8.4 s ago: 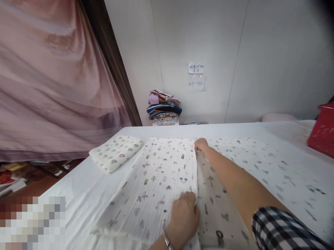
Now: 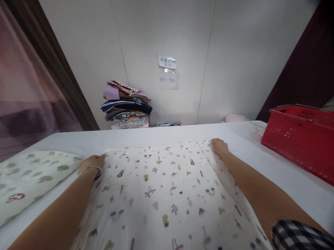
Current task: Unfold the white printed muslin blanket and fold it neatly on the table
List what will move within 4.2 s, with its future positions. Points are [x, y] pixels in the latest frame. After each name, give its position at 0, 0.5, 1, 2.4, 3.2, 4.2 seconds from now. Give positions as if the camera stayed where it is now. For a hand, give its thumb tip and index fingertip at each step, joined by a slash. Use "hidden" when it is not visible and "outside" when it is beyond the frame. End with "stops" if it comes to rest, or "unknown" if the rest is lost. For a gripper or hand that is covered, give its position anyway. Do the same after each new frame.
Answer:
white printed muslin blanket: [167, 191] [162, 192] [162, 205] [172, 231] [174, 235] [190, 239]
right hand: [214, 143]/[212, 141] [194, 146]/[196, 146] [206, 151]/[205, 144] outside/[310, 229] outside/[258, 231] outside

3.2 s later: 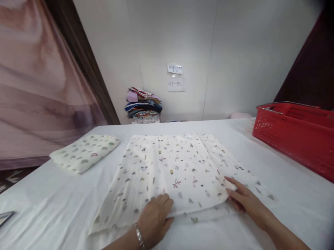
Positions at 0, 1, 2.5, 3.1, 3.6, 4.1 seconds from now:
white printed muslin blanket: [175, 174] [183, 175] [176, 170] [180, 170] [181, 161] [184, 166]
left hand: [168, 220]/[174, 209] [105, 231]/[117, 213] unknown
right hand: [227, 187]/[225, 179] [265, 200]/[260, 197] [202, 135]/[203, 134] [209, 131]/[211, 132] [211, 126]/[213, 127] [211, 128]/[213, 129]

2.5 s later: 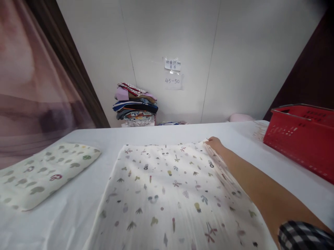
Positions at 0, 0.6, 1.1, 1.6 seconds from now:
white printed muslin blanket: [175, 187] [180, 187] [182, 179] [184, 181]
right hand: [206, 142]/[208, 142] [215, 138]/[216, 138] [217, 132]/[219, 133] [217, 134]/[219, 135]

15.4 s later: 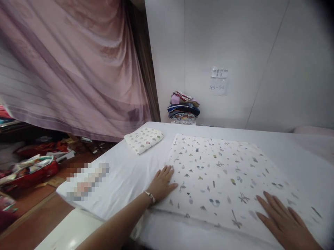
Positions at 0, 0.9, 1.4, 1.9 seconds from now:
white printed muslin blanket: [224, 177] [218, 172] [209, 169] [208, 167]
left hand: [177, 184]/[174, 169] [184, 139]/[179, 136] [177, 135]/[177, 132] [175, 139]/[177, 139]

